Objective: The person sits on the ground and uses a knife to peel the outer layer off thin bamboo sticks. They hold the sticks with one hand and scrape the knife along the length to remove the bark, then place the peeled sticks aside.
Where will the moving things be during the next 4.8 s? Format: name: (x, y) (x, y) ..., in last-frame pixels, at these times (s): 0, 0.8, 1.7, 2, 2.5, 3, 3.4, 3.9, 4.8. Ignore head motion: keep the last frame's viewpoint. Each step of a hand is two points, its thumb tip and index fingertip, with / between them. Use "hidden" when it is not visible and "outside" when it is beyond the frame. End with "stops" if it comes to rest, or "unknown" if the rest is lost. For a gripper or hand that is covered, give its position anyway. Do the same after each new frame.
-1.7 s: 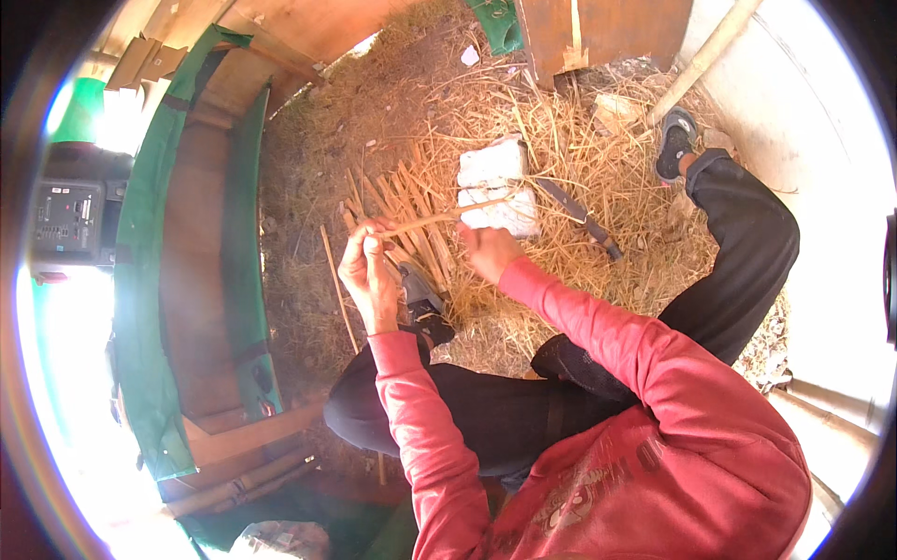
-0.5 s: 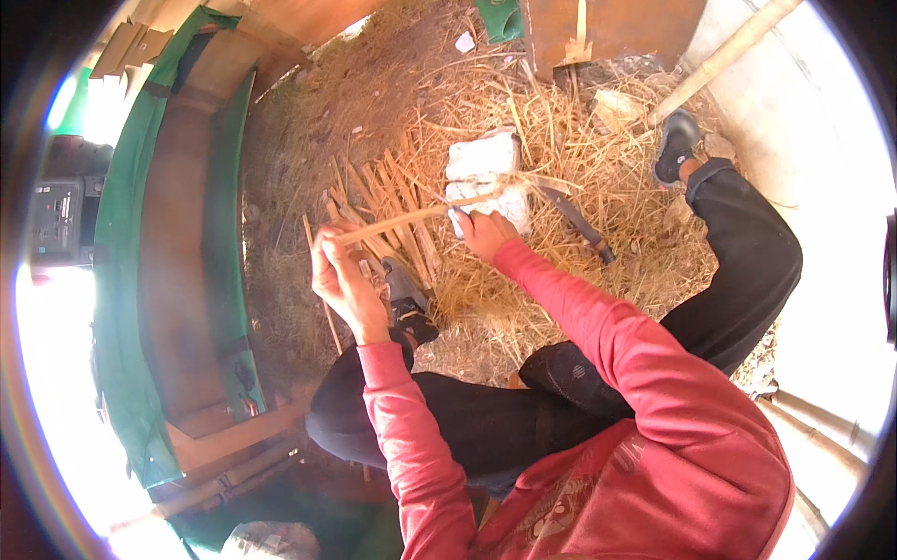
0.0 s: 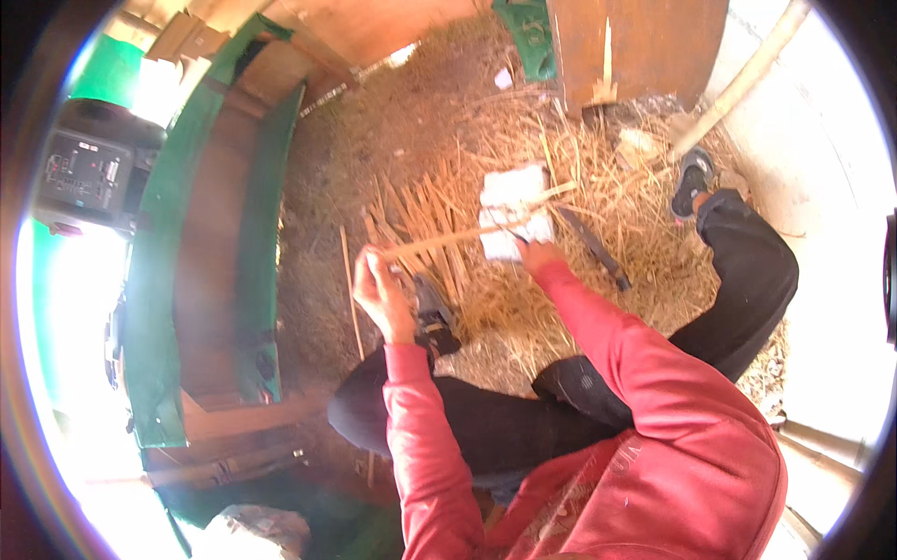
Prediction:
flat bamboo strip: (455, 237) (471, 223) (465, 232) (470, 226) (462, 225) (453, 230) (473, 233) (476, 229) (460, 225)
blue utility knife: (517, 237) (520, 232) (471, 239) (489, 236) (519, 249) (471, 217) (499, 239) (487, 241) (525, 255)
left hand: (374, 251)/(386, 247) (401, 232)/(411, 225) (402, 238)/(414, 232) (395, 237)/(407, 231) (387, 237)/(401, 233) (394, 242)/(405, 239) (412, 245)/(421, 244) (420, 237)/(427, 234) (381, 234)/(389, 229)
right hand: (513, 238)/(528, 251) (522, 232)/(534, 234) (484, 247)/(489, 254) (499, 243)/(504, 247) (520, 254)/(531, 266) (481, 241)/(489, 242) (500, 258)/(503, 253) (501, 246)/(507, 257) (526, 259)/(537, 270)

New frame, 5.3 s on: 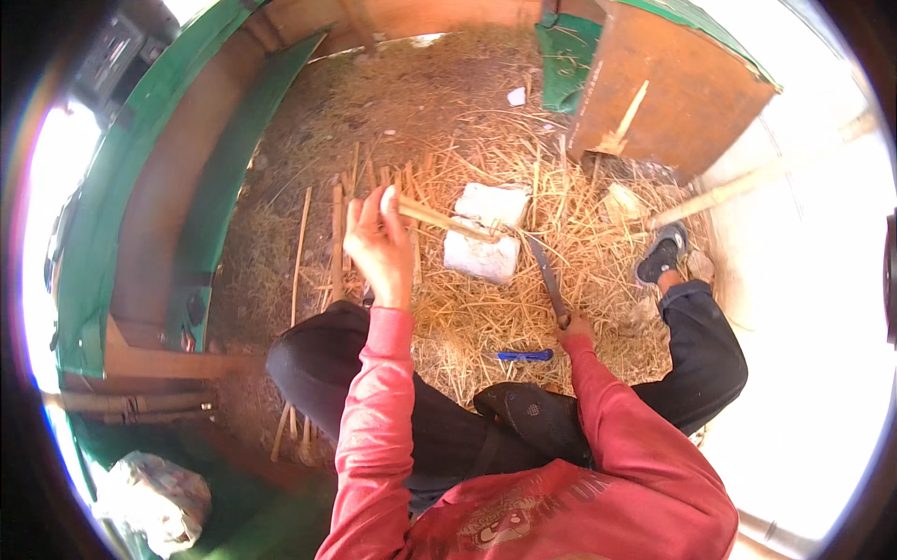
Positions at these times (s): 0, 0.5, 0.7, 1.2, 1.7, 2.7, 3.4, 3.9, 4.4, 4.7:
flat bamboo strip: (442, 221) (458, 194) (455, 199) (448, 203) (442, 203) (352, 194) (394, 165) (473, 96) (556, 172) (463, 161)
blue utility knife: (524, 356) (524, 356) (524, 356) (524, 356) (524, 356) (524, 356) (520, 359) (578, 233) (576, 154) (510, 207)
dark machete: (551, 280) (580, 260) (612, 195) (502, 235) (512, 285) (544, 282) (560, 294) stops
left hand: (393, 193)/(391, 189) (448, 130)/(432, 123) (448, 132)/(432, 126) (446, 139)/(430, 136) (431, 140)/(417, 139) (239, 154)/(242, 155) (237, 187)/(256, 189) (314, 206)/(332, 202) (476, 279)/(507, 271) (442, 262)/(473, 272)
right hand: (556, 324)/(573, 309) (592, 313)/(602, 301) (567, 277)/(566, 274) (533, 271)/(542, 281) (536, 307)/(543, 313) (562, 315)/(575, 308) (525, 363)/(524, 352) (559, 245)/(566, 227) (531, 161)/(525, 161) (511, 235)/(529, 212)

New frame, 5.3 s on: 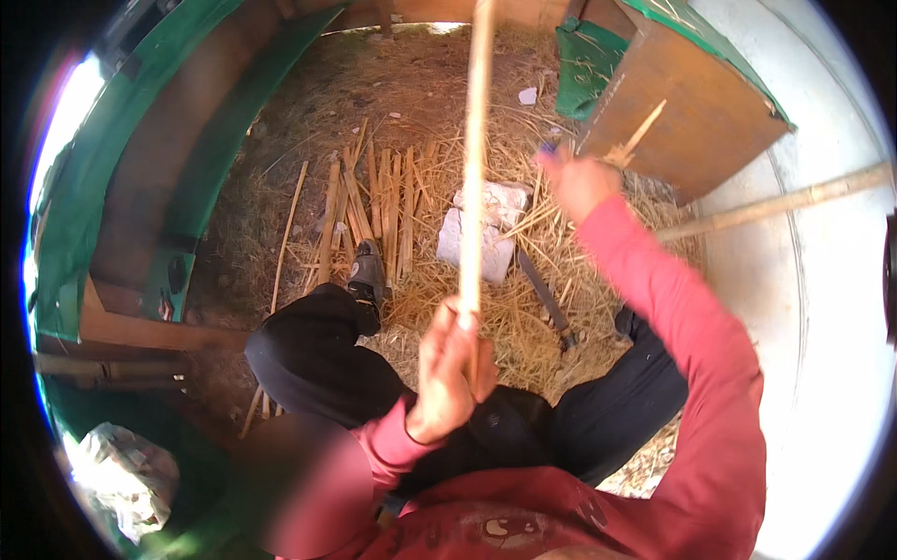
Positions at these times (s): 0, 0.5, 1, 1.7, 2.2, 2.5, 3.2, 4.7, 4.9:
flat bamboo strip: (475, 161) (420, 241) (540, 210) (554, 228) (477, 214) (485, 222) (502, 275) (499, 270) (491, 265)
blue utility knife: (548, 148) (487, 317) (506, 259) (531, 178) (529, 268) (537, 253) (574, 122) (533, 279) (545, 261)
left hand: (459, 320)/(475, 312) (455, 350)/(465, 342) (519, 411)/(509, 400) (531, 415)/(522, 403) (523, 402)/(511, 395) (523, 411)/(514, 404) (515, 443)/(495, 421) (529, 440)/(509, 424) (522, 436)/(499, 422)
right hand: (531, 172)/(555, 168) (487, 332)/(500, 297) (530, 208)/(542, 198) (531, 192)/(550, 197) (516, 265)/(536, 250) (524, 252)/(532, 233) (537, 141)/(562, 148) (529, 279)/(551, 268) (533, 270)/(551, 260)

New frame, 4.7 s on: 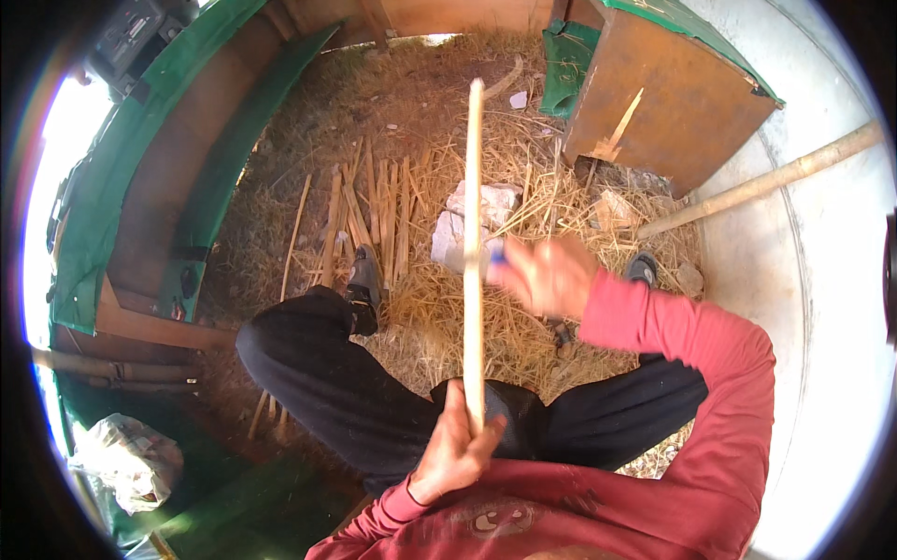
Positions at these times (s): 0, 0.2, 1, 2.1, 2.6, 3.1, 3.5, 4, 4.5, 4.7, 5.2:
flat bamboo strip: (474, 255) (466, 250) (449, 244) (450, 233) (448, 245) (496, 307) (495, 319) (457, 282) (472, 286) (492, 316) (465, 279)
blue utility knife: (496, 258) (509, 239) (549, 212) (521, 231) (557, 205) (560, 179) (568, 177) (479, 289) (502, 237) (559, 180) (485, 294)
left hand: (504, 424)/(484, 407) (497, 420)/(474, 404) (469, 384)/(453, 339) (437, 392)/(439, 334) (409, 399)/(415, 343) (446, 439)/(448, 387) (436, 459)/(440, 406) (422, 440)/(431, 377) (436, 446)/(440, 385) (441, 462)/(444, 403) (460, 431)/(445, 419)
right hand: (501, 262)/(527, 252) (504, 253)/(527, 245) (540, 227)/(546, 210) (526, 237)/(537, 227) (547, 217)/(562, 216) (557, 190)/(569, 188) (559, 197)/(570, 188) (483, 299)/(493, 280) (517, 237)/(521, 219) (547, 201)/(555, 192) (485, 312)/(490, 282)

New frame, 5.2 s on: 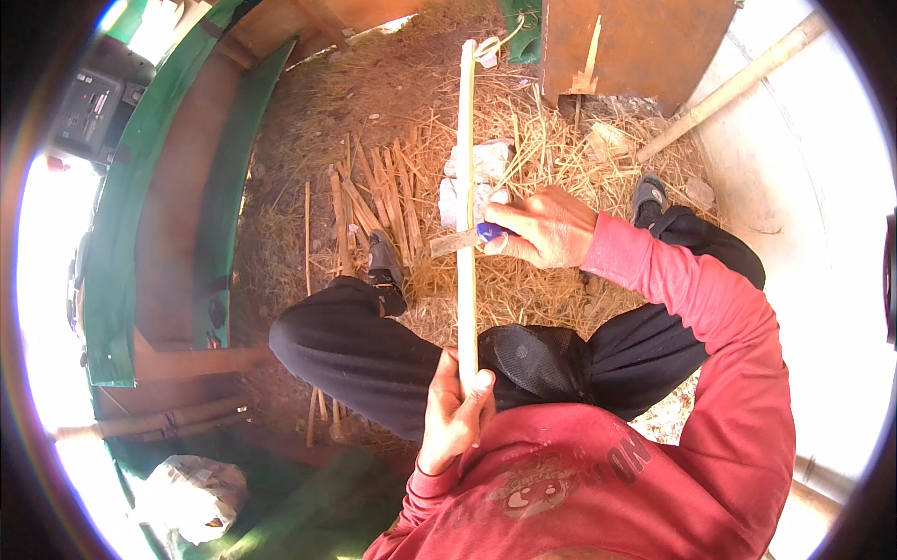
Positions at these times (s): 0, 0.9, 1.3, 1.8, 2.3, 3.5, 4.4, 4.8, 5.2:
flat bamboo strip: (465, 221) (467, 229) (475, 224) (483, 231) (498, 242) (476, 211) (485, 227) (495, 231) (436, 226)
blue utility knife: (488, 231) (483, 208) (513, 151) (512, 104) (523, 92) (510, 178) (507, 180) (523, 124) (624, 39)
left hand: (494, 371)/(478, 364) (508, 393)/(493, 388) (508, 389)/(492, 389) (514, 391)/(494, 394) (519, 398)/(495, 399) (492, 412)/(478, 402) (494, 413)/(486, 404) (499, 411)/(489, 399) (476, 418)/(468, 400)
right hand: (492, 247)/(490, 219) (493, 201)/(506, 183) (514, 159)/(526, 150) (516, 116)/(529, 114) (519, 115)/(533, 112) (511, 192)/(520, 174) (508, 194)/(507, 175) (522, 139)/(532, 132) (616, 44)/(629, 67)

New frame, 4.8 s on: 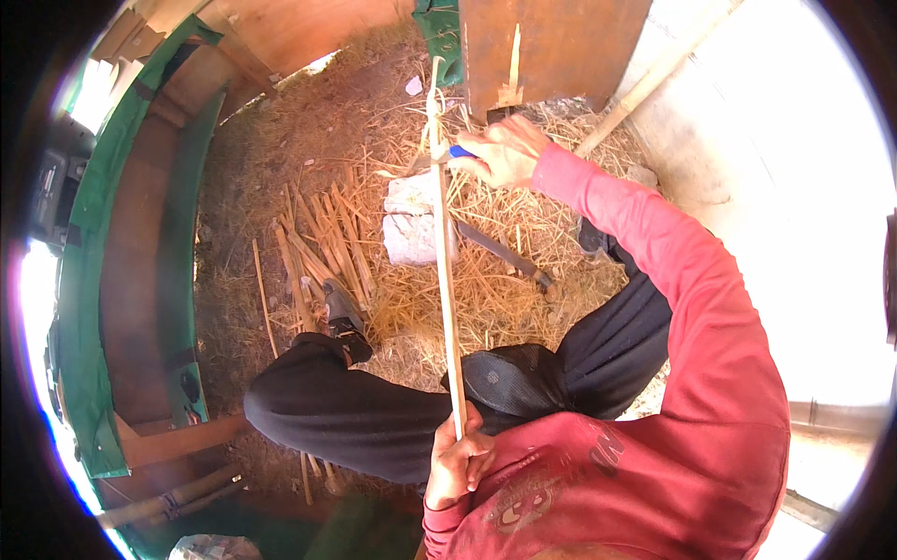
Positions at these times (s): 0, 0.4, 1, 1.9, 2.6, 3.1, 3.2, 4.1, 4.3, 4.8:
flat bamboo strip: (444, 266) (385, 272) (446, 256) (450, 252) (431, 251) (445, 240) (417, 231) (447, 234) (477, 250) (440, 245)
blue utility knife: (457, 151) (550, 47) (457, 174) (465, 164) (465, 189) (471, 114) (470, 158) (471, 202) (474, 101) (455, 214)
left hand: (483, 442)/(470, 433) (462, 453)/(450, 437) (479, 441)/(472, 435) (479, 431)/(471, 426) (484, 404)/(476, 417) (495, 412)/(482, 425) (490, 405)/(480, 417) (501, 404)/(490, 418) (505, 416)/(495, 422) (482, 412)/(485, 417)
right hand: (458, 167)/(467, 157) (541, 53)/(557, 74) (456, 190)/(468, 171) (470, 168)/(492, 173) (470, 196)/(476, 186) (470, 132)/(487, 134) (470, 167)/(485, 165) (469, 203)/(472, 187) (470, 127)/(477, 123) (458, 221)/(462, 202)

